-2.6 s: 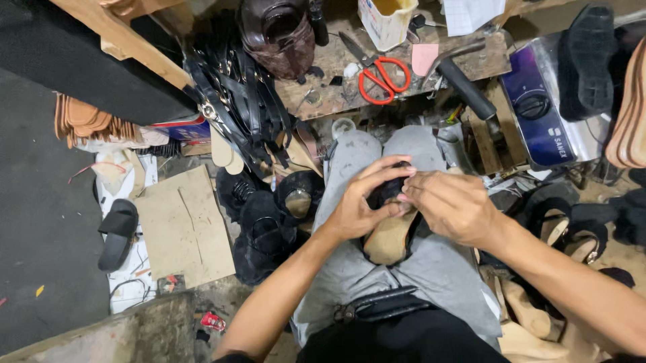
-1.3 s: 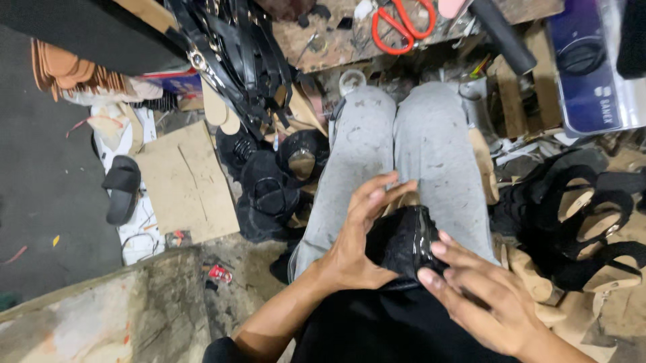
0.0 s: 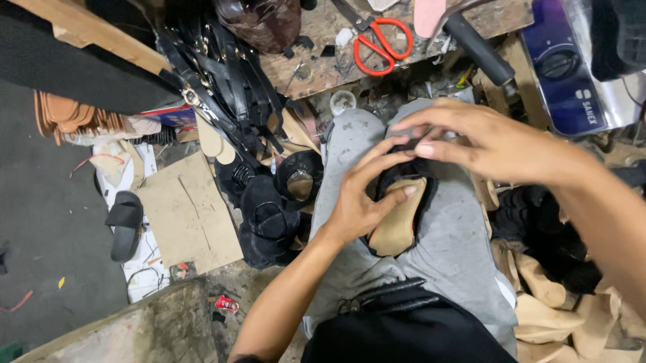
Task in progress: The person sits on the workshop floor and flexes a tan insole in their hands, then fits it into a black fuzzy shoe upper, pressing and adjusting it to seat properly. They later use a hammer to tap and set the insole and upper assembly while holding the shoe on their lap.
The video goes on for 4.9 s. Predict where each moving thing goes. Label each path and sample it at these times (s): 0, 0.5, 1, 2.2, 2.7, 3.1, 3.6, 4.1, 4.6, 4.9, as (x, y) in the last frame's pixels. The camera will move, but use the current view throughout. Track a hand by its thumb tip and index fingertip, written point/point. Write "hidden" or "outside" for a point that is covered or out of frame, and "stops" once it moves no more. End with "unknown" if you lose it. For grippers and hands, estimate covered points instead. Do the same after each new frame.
black shoe upper on wooden last with tan insole: (400, 207) (397, 209) (398, 202) (394, 200) (395, 200) (401, 169) (388, 195) (387, 209) (387, 202) (375, 163)
hammer with black handle: (472, 42) (472, 42) (472, 42) (440, 179) (465, 202) (531, 42) (479, 29) stops
left hand: (411, 192)/(409, 156) (407, 187)/(404, 155) (408, 186)/(405, 141) (407, 174)/(407, 130) (404, 170)/(405, 127) (401, 206)/(385, 135) (401, 238)/(371, 165) (406, 263)/(366, 192) (338, 194)/(376, 180) (355, 176)/(367, 161)
right hand: (416, 163)/(395, 142) (404, 179)/(395, 162) (410, 133)/(395, 113) (434, 210)/(446, 197) (434, 201)/(439, 198) (505, 68)/(515, 69) (465, 64)/(464, 49) (404, 274)/(430, 217) (397, 266)/(435, 231) (395, 259)/(414, 239)

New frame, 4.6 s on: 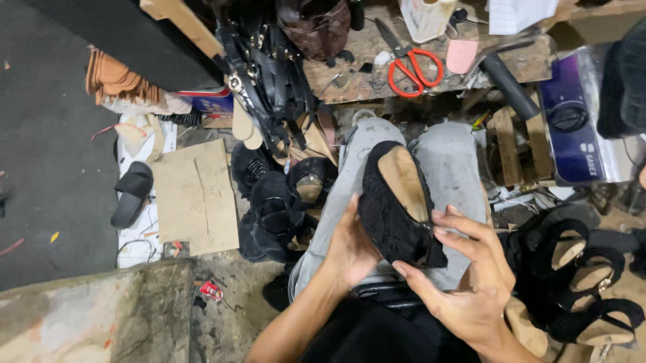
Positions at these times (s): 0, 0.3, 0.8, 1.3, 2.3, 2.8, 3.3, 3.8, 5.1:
black shoe upper on wooden last with tan insole: (400, 207) (393, 174) (379, 154) (401, 157) (383, 158) (393, 162) (395, 158) stops
metal lasting pliers: (382, 292) (382, 292) (382, 292) (382, 292) (378, 273) (398, 215) (385, 209) (386, 203) (395, 199)
left hand: (355, 194)/(390, 190) (373, 181)/(385, 172) (367, 189)/(363, 156) (367, 183)/(367, 155) (336, 181)/(345, 162) (352, 195)/(365, 172) (352, 189)/(367, 167) (358, 194)/(369, 162) (368, 185)/(382, 151)
right hand: (403, 260)/(443, 230) (399, 257)/(421, 239) (445, 235)/(444, 229) (431, 219)/(447, 192) (379, 287)/(383, 277) (407, 240)/(397, 214) (390, 224)/(393, 211) (397, 224)/(403, 215) (404, 211)/(410, 203)

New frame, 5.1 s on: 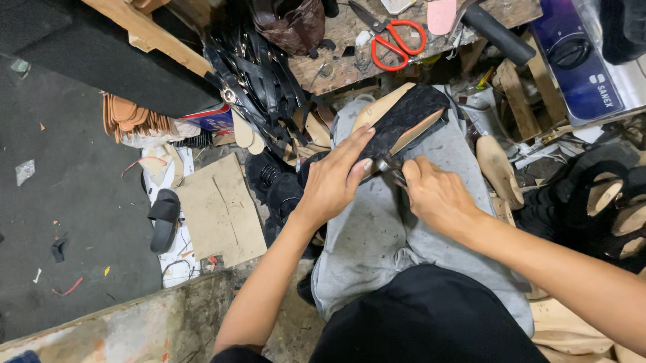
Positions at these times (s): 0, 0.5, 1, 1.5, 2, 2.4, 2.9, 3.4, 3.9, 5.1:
black shoe upper on wooden last with tan insole: (386, 129) (388, 128) (388, 129) (390, 128) (392, 126) (393, 126) (392, 126) (392, 126) (396, 138) (419, 155)
metal lasting pliers: (396, 172) (398, 166) (402, 161) (407, 156) (414, 150) (419, 145) (427, 138) (439, 130) (446, 131) (502, 101)
left hand: (365, 163)/(372, 128) (372, 160)/(374, 123) (375, 157)/(378, 122) (380, 153)/(383, 117) (389, 143)/(393, 108) (396, 137)/(400, 101) (405, 131)/(410, 93) (412, 124)/(416, 85) (424, 120)/(432, 85) (456, 136)/(481, 94)
right hand: (410, 184)/(414, 174) (411, 183)/(419, 172) (416, 181)/(423, 168) (422, 176)/(429, 163) (431, 168)/(437, 159) (440, 166)/(443, 154) (452, 159)/(452, 148) (450, 160)/(457, 144) (451, 157)/(462, 147) (480, 118)/(498, 111)

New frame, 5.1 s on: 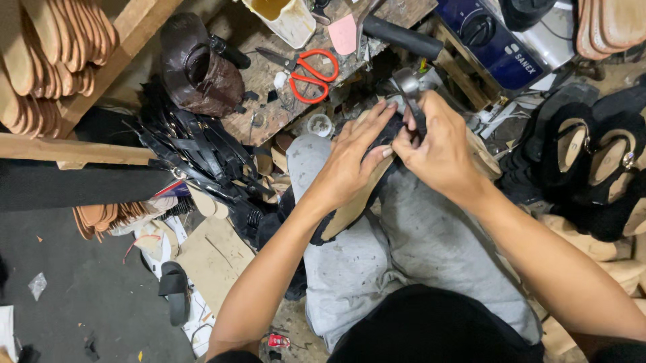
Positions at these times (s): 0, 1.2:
metal lasting pliers: (411, 109) (420, 147)
right hand: (402, 127)/(414, 116) (434, 169)/(444, 160)

